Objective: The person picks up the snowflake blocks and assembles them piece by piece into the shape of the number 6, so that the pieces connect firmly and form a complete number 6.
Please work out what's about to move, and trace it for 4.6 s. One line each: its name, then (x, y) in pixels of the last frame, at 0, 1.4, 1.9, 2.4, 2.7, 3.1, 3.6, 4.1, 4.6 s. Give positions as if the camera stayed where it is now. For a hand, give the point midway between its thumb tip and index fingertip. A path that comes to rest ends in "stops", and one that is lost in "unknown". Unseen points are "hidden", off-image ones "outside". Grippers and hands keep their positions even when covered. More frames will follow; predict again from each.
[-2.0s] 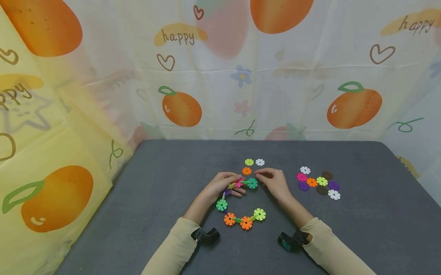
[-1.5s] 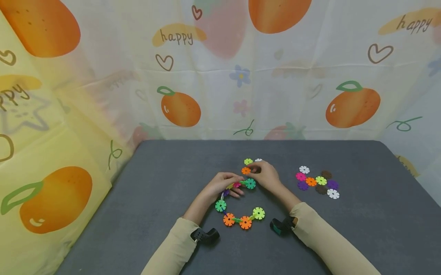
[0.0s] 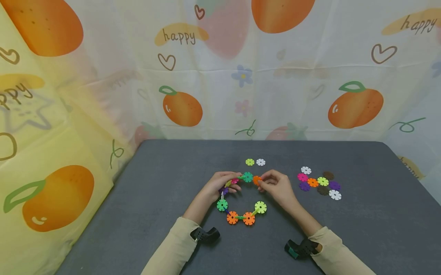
lime snowflake block: (250, 162) (250, 162) (250, 162) (250, 162) (250, 162) (250, 162) (250, 162) (255, 167) (258, 176)
left hand: (237, 174) (239, 178) (241, 180) (241, 179) (242, 178) (240, 178) (240, 178) (242, 178) (243, 181)
right hand: (254, 180) (251, 184) (251, 186) (249, 185) (253, 176) (251, 169) (245, 162) (250, 166) (255, 174)

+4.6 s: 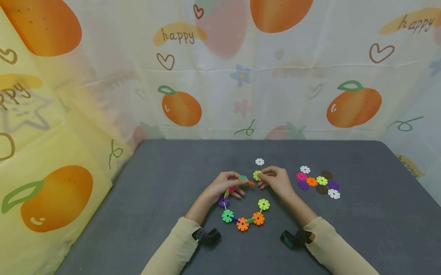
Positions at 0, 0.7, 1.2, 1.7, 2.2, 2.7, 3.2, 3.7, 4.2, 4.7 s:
lime snowflake block: (257, 175) (257, 180) (255, 184) (251, 181) (258, 178) (257, 181) stops
right hand: (254, 173) (253, 179) (252, 182) (248, 181) (254, 176) (253, 179) (251, 181) (251, 178) (252, 183) (252, 179)

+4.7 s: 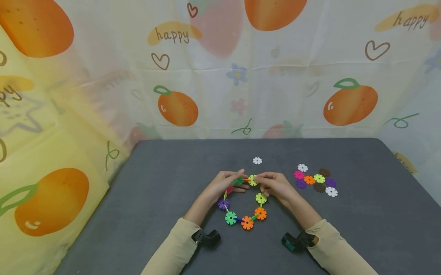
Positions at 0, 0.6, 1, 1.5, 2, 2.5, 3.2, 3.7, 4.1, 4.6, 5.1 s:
white snowflake block: (257, 160) (257, 160) (257, 160) (257, 160) (257, 160) (257, 160) (262, 164) (256, 180) (253, 183) stops
right hand: (249, 178) (251, 180) (250, 179) (248, 180) (250, 185) (256, 166) (257, 163) (253, 180) (250, 184) stops

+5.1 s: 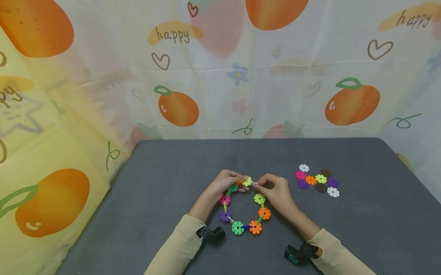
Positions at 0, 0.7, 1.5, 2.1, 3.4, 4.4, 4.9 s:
white snowflake block: (254, 184) (256, 184) (256, 178) (263, 176) (256, 181) (253, 178) (261, 177)
right hand: (250, 186) (251, 186) (252, 178) (260, 176) (252, 184) (250, 178) (257, 177)

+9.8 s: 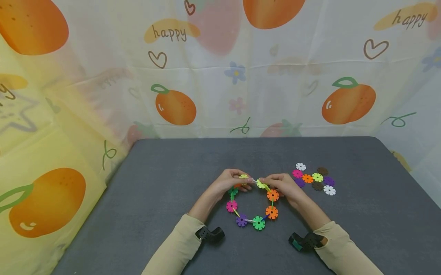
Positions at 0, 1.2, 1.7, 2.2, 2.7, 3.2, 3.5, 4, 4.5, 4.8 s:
right hand: (256, 181) (256, 179) (256, 177) (256, 180) (256, 180) (255, 181) (255, 180) (255, 182) (256, 179) (263, 176)

